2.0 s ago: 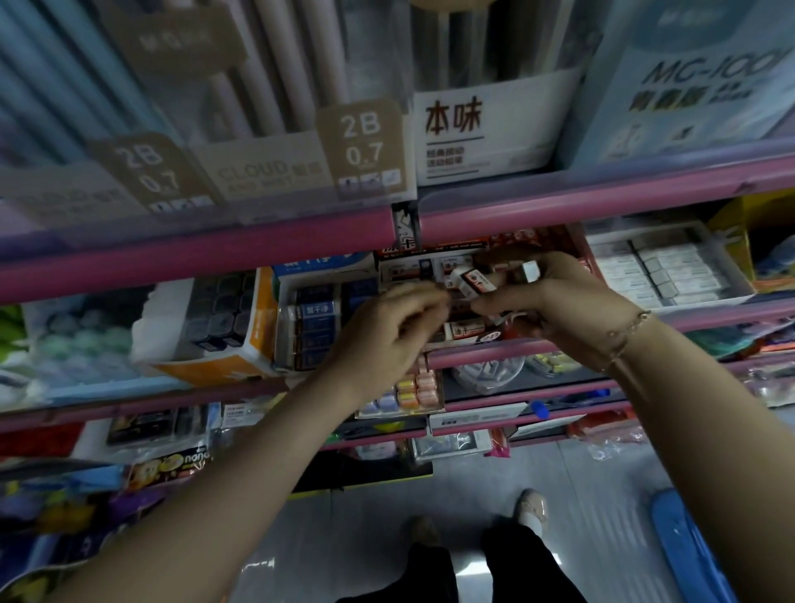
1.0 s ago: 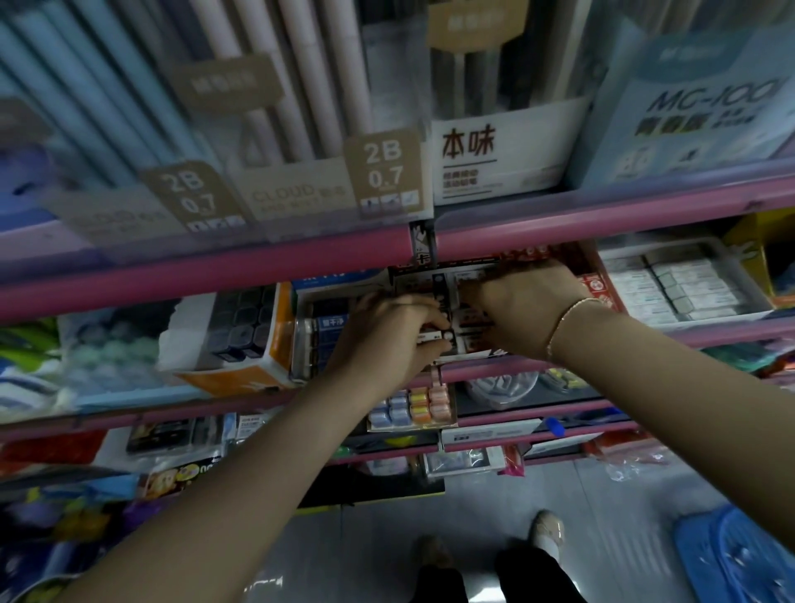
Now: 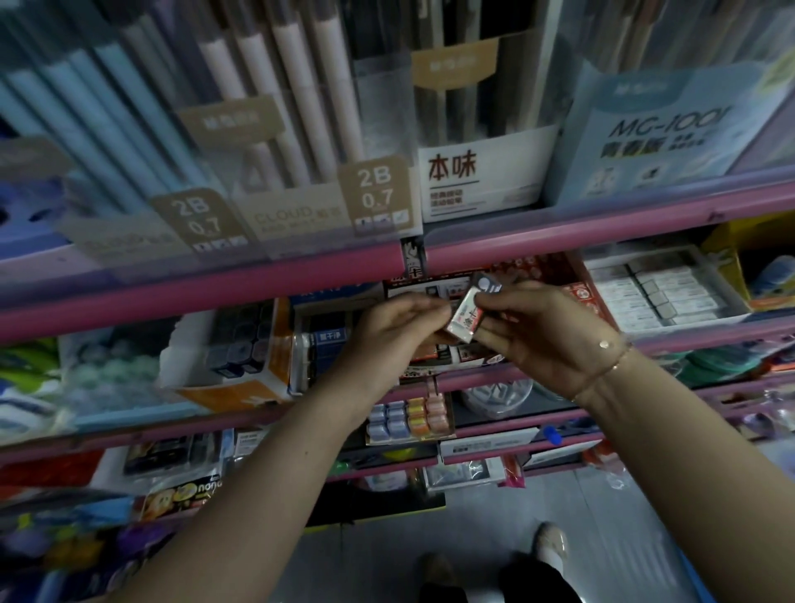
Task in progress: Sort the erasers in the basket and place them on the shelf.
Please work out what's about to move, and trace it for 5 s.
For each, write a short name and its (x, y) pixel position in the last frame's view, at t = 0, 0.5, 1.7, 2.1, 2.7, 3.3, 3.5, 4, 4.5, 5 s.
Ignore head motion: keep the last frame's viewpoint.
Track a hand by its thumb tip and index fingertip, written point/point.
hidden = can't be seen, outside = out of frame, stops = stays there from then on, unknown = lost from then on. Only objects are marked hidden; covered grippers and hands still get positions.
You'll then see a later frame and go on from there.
red, white and black eraser: (470, 312) (465, 323) (439, 342) (425, 329) (425, 350) (425, 350) (425, 350) (425, 350) hidden hidden
left hand: (449, 308)/(461, 310) (450, 333)/(464, 323) (463, 353)/(460, 342) (442, 336)/(430, 288) (453, 364)/(425, 296) (450, 358)/(425, 296) (433, 367)/(407, 311) (424, 370)/(405, 340) outside outside
right hand: (470, 302)/(471, 292) (462, 321)/(466, 309) (493, 332)/(482, 322) (466, 336)/(460, 302) (461, 358)/(453, 294) (453, 365)/(443, 299) (504, 370)/(503, 312) (501, 367)/(496, 346) outside outside

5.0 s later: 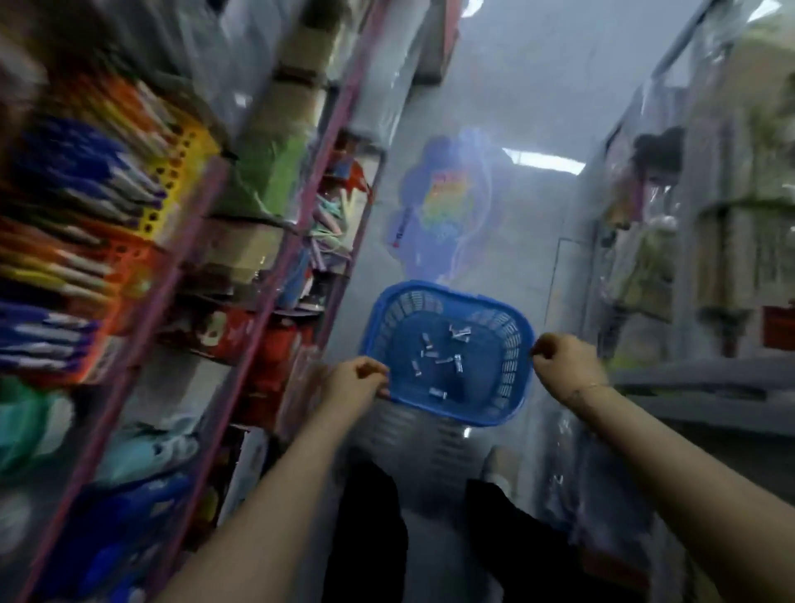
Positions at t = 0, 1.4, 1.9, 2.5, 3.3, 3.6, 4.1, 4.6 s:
blue-sleeved eraser: (437, 393) (437, 393) (437, 393) (437, 393) (437, 393) (437, 393) (445, 366) (456, 332)
blue-sleeved eraser: (416, 368) (416, 368) (416, 368) (416, 368) (416, 368) (417, 372) (415, 351) (412, 324)
blue-sleeved eraser: (458, 363) (458, 363) (458, 363) (458, 363) (443, 367) (436, 368) (449, 354) (465, 335)
blue-sleeved eraser: (426, 341) hidden hidden hidden hidden hidden hidden (400, 344)
left hand: (373, 384)/(384, 381) (420, 329)/(418, 328) (433, 357)/(432, 344) (438, 355)/(436, 353) (424, 353)/(419, 356) (411, 365)/(406, 368) (420, 369)/(410, 360) (410, 318)/(411, 323)
right hand: (540, 357)/(530, 356) (458, 337)/(465, 334) (441, 347)/(455, 338) (466, 346)/(464, 346) (447, 369)/(450, 357) (437, 378)/(439, 377) (433, 387)/(420, 378) (453, 326)/(458, 328)

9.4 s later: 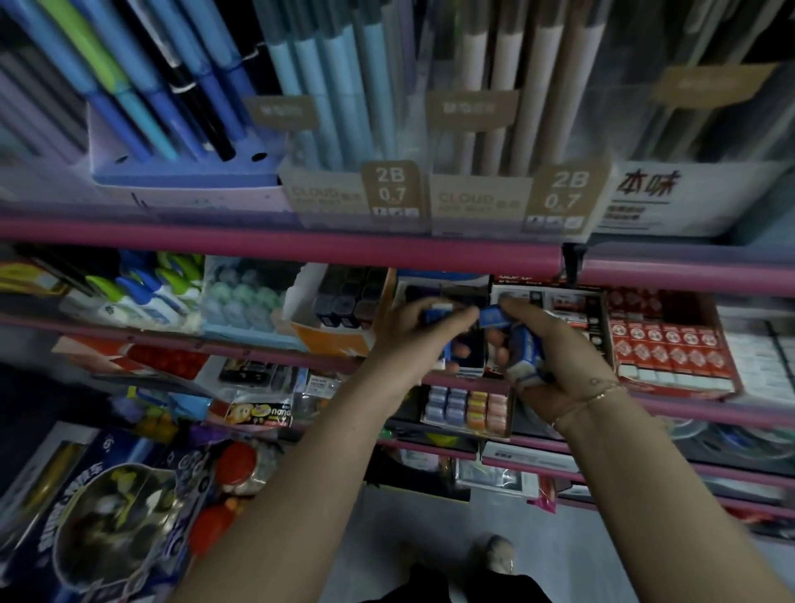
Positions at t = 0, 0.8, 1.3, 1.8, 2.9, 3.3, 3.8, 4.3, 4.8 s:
blue-sleeved eraser: (523, 352) (509, 359) (498, 364) (493, 372) hidden hidden (465, 383) (482, 403) (483, 394)
left hand: (473, 306)/(473, 311) (426, 355)/(401, 344) (439, 343)/(424, 313) (433, 331)/(437, 358) (381, 341)/(391, 351) (411, 331)/(415, 340) (422, 354)/(425, 355) (422, 349)/(416, 361) (386, 388)/(406, 367)
right hand: (496, 303)/(492, 310) (429, 309)/(433, 287) (437, 328)/(432, 328) (438, 330)/(448, 324) (424, 319)/(440, 318) (402, 393)/(422, 368) (427, 339)/(436, 330) (419, 362)/(426, 342) (427, 332)/(440, 322)

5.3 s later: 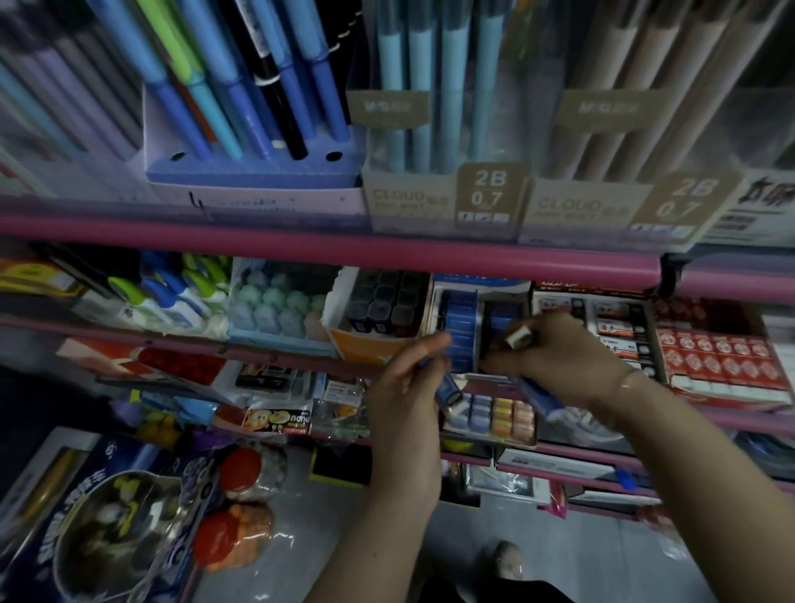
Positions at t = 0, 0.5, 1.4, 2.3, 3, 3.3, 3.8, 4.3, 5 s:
blue-sleeved eraser: (539, 397) (565, 392) (537, 369) hidden hidden hidden hidden hidden hidden
blue-sleeved eraser: (447, 392) (488, 345) hidden hidden hidden hidden hidden hidden hidden
left hand: (442, 357)/(454, 332) (496, 354)/(505, 314) (476, 351)/(473, 324) (433, 328)/(448, 333) (442, 344)/(447, 350) (517, 352)/(518, 302) (499, 368)/(497, 352) (549, 334)/(515, 271) (511, 331)/(518, 310)
right hand: (482, 363)/(501, 372) (505, 364)/(500, 352) (488, 339)/(491, 328) (537, 325)/(532, 311) (523, 327)/(524, 316) (500, 320)/(508, 320) (551, 306)/(544, 300) (527, 315)/(531, 315) (557, 315)/(552, 311)

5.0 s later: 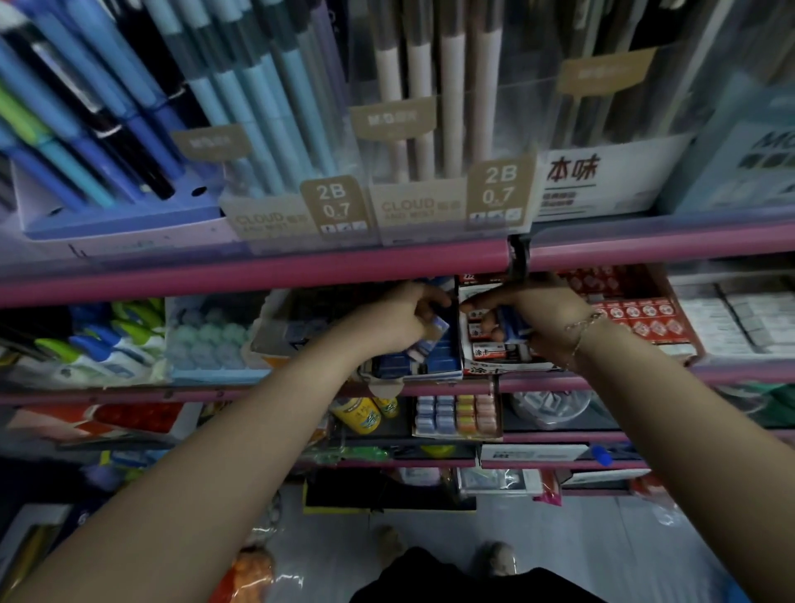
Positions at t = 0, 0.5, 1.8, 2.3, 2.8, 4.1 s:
left hand: (442, 329)/(446, 307) (435, 344)/(446, 332) (440, 329)/(433, 327) (432, 325)/(424, 329) (405, 361)/(409, 319) (394, 414)/(399, 301)
right hand: (473, 306)/(467, 304) (471, 301)/(470, 301) (445, 299)/(440, 287) unknown

